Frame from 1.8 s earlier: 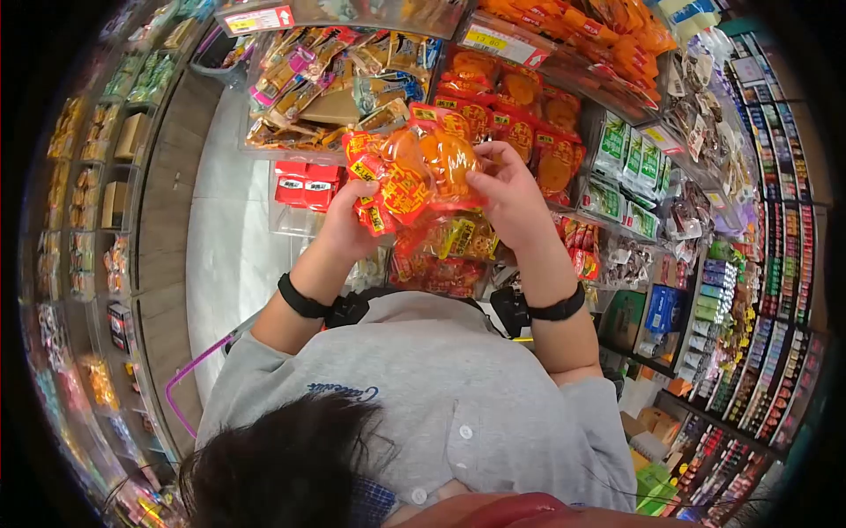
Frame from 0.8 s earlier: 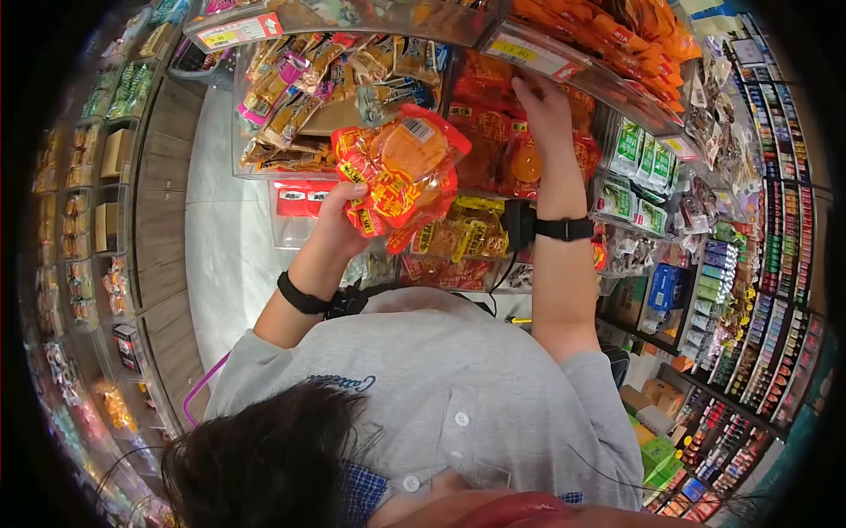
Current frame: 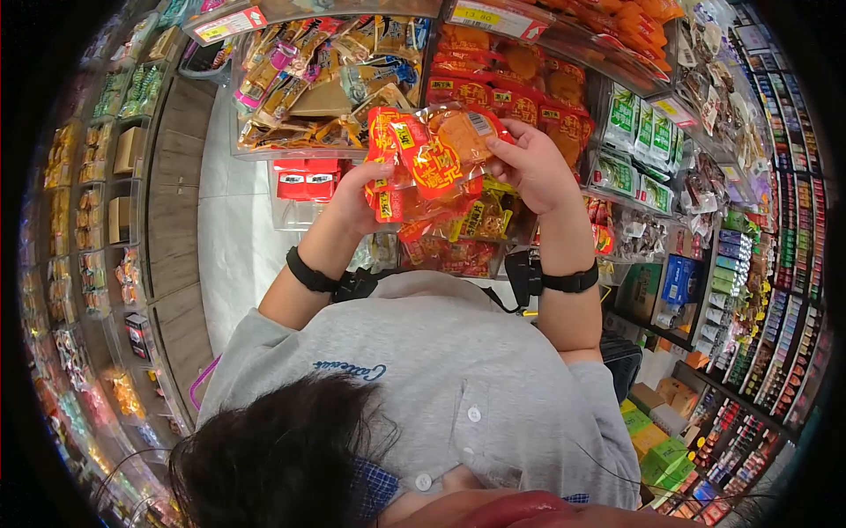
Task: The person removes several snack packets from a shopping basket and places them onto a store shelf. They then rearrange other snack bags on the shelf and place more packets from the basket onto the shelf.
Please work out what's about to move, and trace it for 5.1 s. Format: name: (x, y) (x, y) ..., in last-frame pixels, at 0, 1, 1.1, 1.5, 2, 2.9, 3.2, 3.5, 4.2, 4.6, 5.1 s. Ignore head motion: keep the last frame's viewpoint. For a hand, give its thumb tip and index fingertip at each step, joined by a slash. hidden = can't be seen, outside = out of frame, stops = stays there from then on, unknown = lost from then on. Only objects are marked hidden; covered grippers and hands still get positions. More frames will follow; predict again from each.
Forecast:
bunch of red-orange snack packets: (416, 174) (384, 172) (385, 170) (394, 178) (391, 181) (407, 172) (446, 214) (457, 214) (447, 169) (458, 158) (440, 195)
red snack packet with round orange slice: (452, 145) (496, 56) (498, 52) (505, 57) (503, 54) (522, 62) stops
red snack packet with round orange slice: hidden (387, 151) (389, 151) (399, 156) (397, 163) (413, 152) (456, 181) (479, 166) (568, 82) stops
red snack packet with round orange slice: hidden hidden hidden hidden hidden hidden hidden (461, 210) (454, 159) (466, 146) (522, 129)
left hand: (390, 163)/(431, 146) (344, 173)/(378, 154) (347, 174)/(379, 153) (357, 179)/(389, 160) (354, 187)/(384, 166) (365, 171)/(401, 149) (406, 195)/(440, 172) (409, 196)/(441, 173) (407, 164)/(432, 115) (419, 150)/(447, 106) (411, 180)/(444, 142)
right hand: (489, 139)/(484, 129) (478, 51)/(479, 45) (472, 43)/(473, 40) (461, 40)/(459, 52) (470, 57)/(500, 34) (502, 127)/(502, 110) (492, 183)/(486, 163) (520, 173)/(515, 162) (534, 76)/(534, 77) (545, 112)/(539, 100) (559, 142)/(559, 137)

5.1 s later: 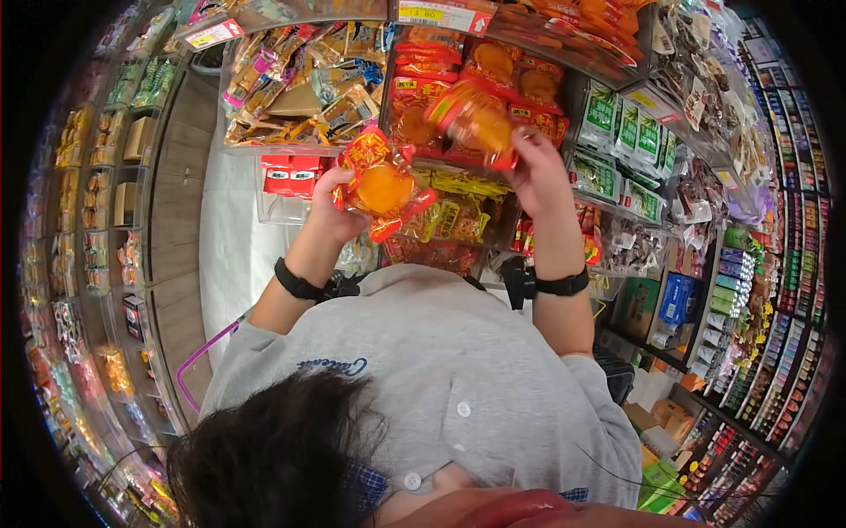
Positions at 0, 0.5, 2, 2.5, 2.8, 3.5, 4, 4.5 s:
bunch of red-orange snack packets: (381, 187) (376, 181) (384, 151) (402, 115) (412, 112) (460, 181) (546, 103) (540, 92)
red snack packet with round orange slice: (476, 124) (523, 84) hidden hidden hidden hidden hidden hidden
red snack packet with round orange slice: (381, 185) (373, 176) (544, 80) (532, 72) (534, 70) (557, 97) hidden hidden
left hand: (348, 172)/(391, 137) (343, 166)/(382, 135) (356, 142)/(408, 114) (374, 103)/(421, 84) (383, 104)/(428, 86) (435, 166)/(448, 152) (435, 161)/(452, 157) (375, 187)/(388, 185)
right hand: (515, 136)/(517, 131) (499, 72)/(499, 69) (521, 74)/(522, 73) (510, 65)/(517, 69) (516, 61)/(528, 59) (482, 196)/(488, 170) (552, 108)/(549, 86) (531, 108)/(530, 92)

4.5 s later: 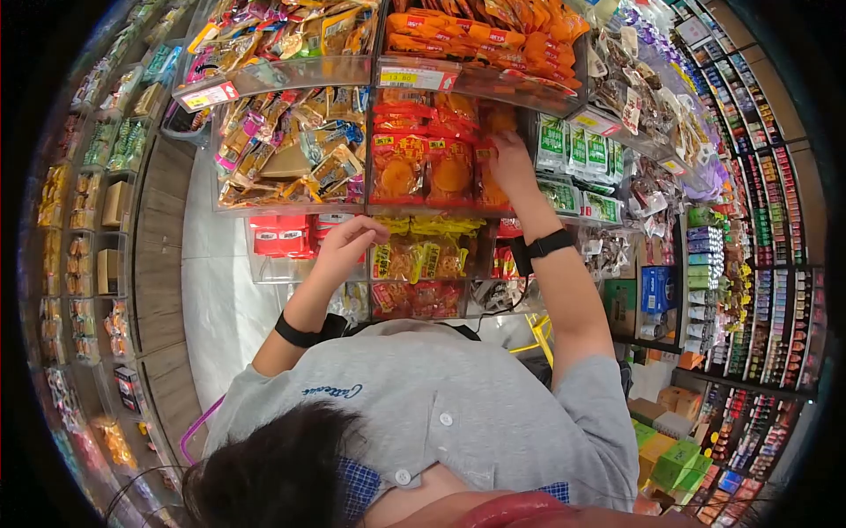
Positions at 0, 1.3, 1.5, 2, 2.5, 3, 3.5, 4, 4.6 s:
handful of red-orange snack packets: hidden (323, 371) (323, 371) (323, 371) (323, 371) (330, 373) (323, 374) (301, 380) (279, 477)
left hand: (373, 234)/(383, 232) (336, 450)/(337, 445) (340, 478)/(343, 474) (304, 459)/(305, 458) (293, 393)/(285, 389) (313, 394)/(303, 392) (327, 379)/(317, 375) (299, 385)/(305, 378) (271, 470)/(275, 454)
right hand: (492, 147)/(490, 133) outside outside (300, 401)/(300, 393) (320, 355)/(320, 341) (332, 366)/(327, 352) (333, 377)/(326, 364) (310, 391)/(308, 377) (278, 473)/(272, 471)

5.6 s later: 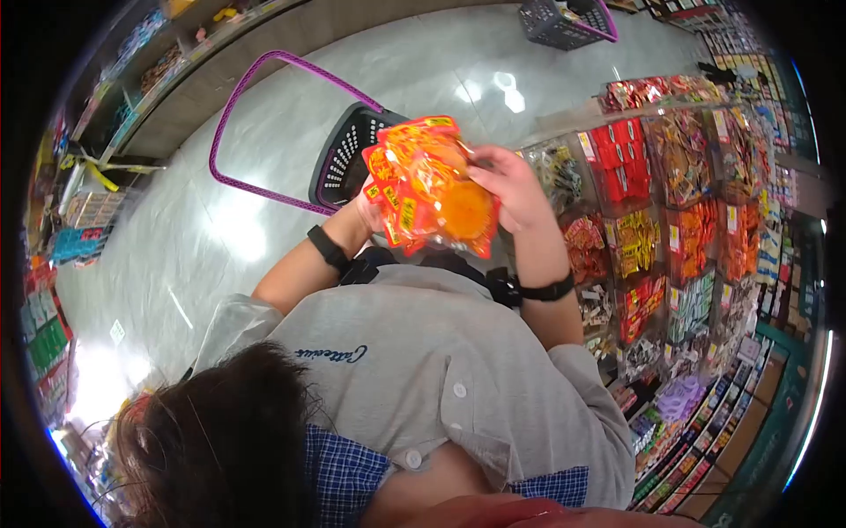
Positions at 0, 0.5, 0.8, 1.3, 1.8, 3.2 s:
handful of red-orange snack packets: (420, 178) (459, 179) (479, 185) (497, 183) (512, 181) (603, 232)
red snack packet with round orange slice: (452, 209) (475, 209) (497, 217) (517, 238) (539, 246) (688, 294)
left hand: (406, 149)/(446, 160) (462, 150)/(499, 165) (502, 167)/(527, 171) (508, 165)/(537, 177) (516, 156)/(551, 178) (628, 216)/(635, 228)
right hand: (469, 173)/(468, 156) (504, 188)/(512, 184) (528, 200)/(536, 199) (528, 223)/(554, 220) (559, 231)/(576, 221) (687, 304)/(686, 299)

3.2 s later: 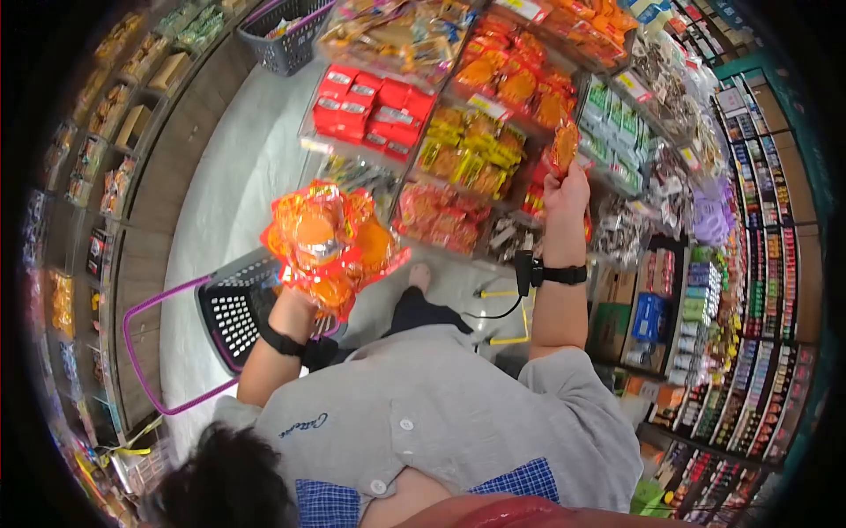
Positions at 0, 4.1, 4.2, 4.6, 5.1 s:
handful of red-orange snack packets: (328, 244) hidden hidden hidden (487, 82)
red snack packet with round orange slice: (563, 148) (566, 66) (565, 67) (574, 56) (574, 56)
red snack packet with round orange slice: (315, 231) hidden hidden (519, 76) (541, 88)
right hand: (574, 160)/(566, 157) (568, 77)/(563, 62) (568, 77)/(564, 62) (539, 83)/(542, 84) (562, 98)/(560, 99)

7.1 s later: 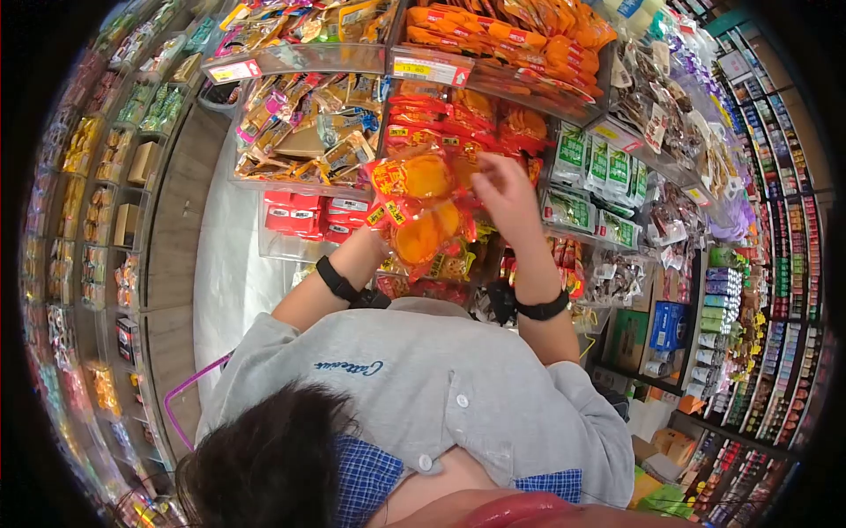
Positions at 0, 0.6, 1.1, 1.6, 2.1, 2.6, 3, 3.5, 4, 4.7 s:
handful of red-orange snack packets: (420, 218) (416, 233) (412, 245) (424, 215) (442, 207) (427, 170) (424, 161) (427, 155) (425, 157) (429, 202)
red snack packet with round orange slice: (416, 177) (505, 166) (528, 124) stops
red snack packet with round orange slice: hidden hidden (400, 249) (416, 219) (443, 208) (495, 131) (484, 108) (492, 112) (473, 108) (478, 106)
right hand: (479, 178)/(484, 159) (534, 168)/(540, 172) (550, 119)/(559, 126) (516, 159)/(515, 155) (454, 219)/(469, 189) (516, 143)/(513, 143) (502, 117)/(505, 117) (506, 122)/(509, 131) (491, 106)/(493, 113) (455, 197)/(452, 184)

